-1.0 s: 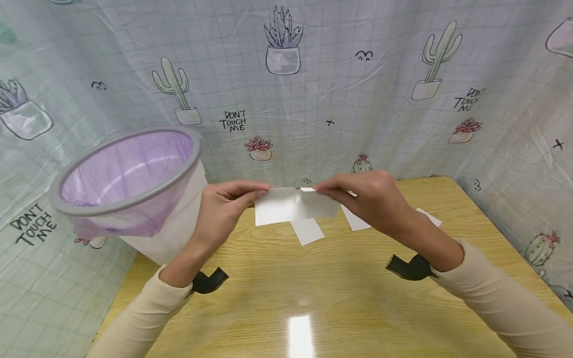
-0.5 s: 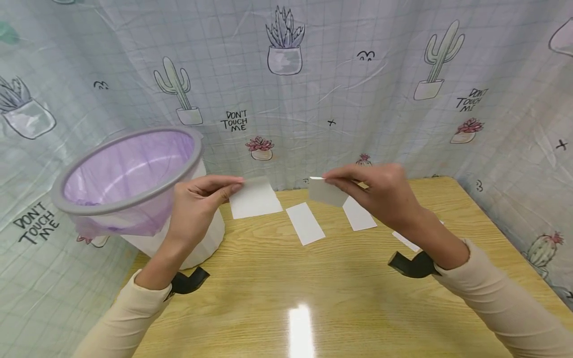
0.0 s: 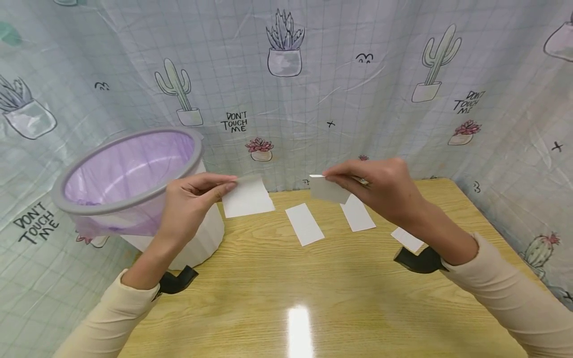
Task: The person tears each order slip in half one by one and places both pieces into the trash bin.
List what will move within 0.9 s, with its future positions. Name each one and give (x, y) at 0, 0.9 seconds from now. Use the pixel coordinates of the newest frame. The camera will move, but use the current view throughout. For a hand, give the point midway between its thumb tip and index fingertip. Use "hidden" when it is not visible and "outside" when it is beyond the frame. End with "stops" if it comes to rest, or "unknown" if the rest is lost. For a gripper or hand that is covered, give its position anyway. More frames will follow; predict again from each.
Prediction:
white paper order slip: (248, 197) (223, 186)
white paper slip half: (329, 190) (306, 188)
left hand: (232, 183) (207, 172)
right hand: (326, 180) (302, 184)

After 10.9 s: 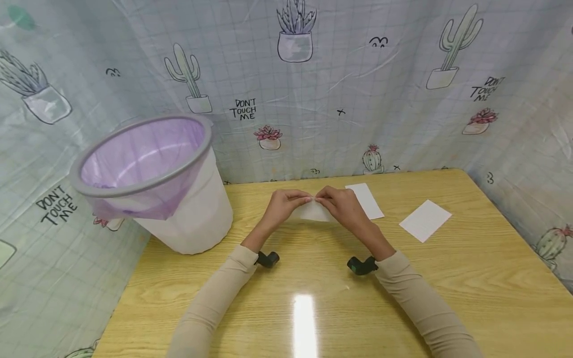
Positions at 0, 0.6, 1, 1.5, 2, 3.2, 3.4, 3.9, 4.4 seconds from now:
white paper order slip: (313, 211) (313, 212) (314, 210) (313, 210) (316, 211) (317, 211) (315, 211) (273, 201) (264, 201)
left hand: (311, 198) (311, 197) (310, 196) (309, 195) (311, 196) (296, 201) (295, 202) (259, 194) (248, 195)
right hand: (315, 199) (316, 199) (316, 197) (316, 197) (320, 197) (339, 198) (339, 199) (362, 195) (353, 192)

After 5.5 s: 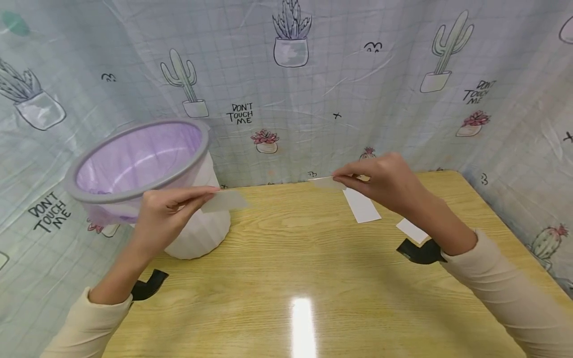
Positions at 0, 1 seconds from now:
white paper order slip: (225, 201) (197, 182)
white paper slip half: (327, 184) (303, 180)
left hand: (210, 196) (182, 177)
right hand: (336, 181) (298, 165)

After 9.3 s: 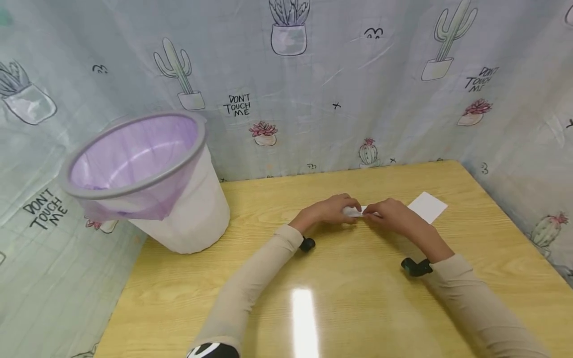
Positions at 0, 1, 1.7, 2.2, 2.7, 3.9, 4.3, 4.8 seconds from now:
white paper order slip: (356, 211) (355, 212) (346, 202) (332, 194) (325, 197) (269, 181) (248, 166) (211, 135)
white paper slip half: hidden hidden hidden hidden hidden (350, 175) (341, 164) (320, 144)
left hand: (357, 216) (352, 202) (343, 189) (327, 179) (313, 180) (265, 167) (243, 153) (208, 123)
right hand: (364, 218) (361, 203) (349, 191) (336, 179) (328, 179) (359, 162) (351, 150) (323, 122)

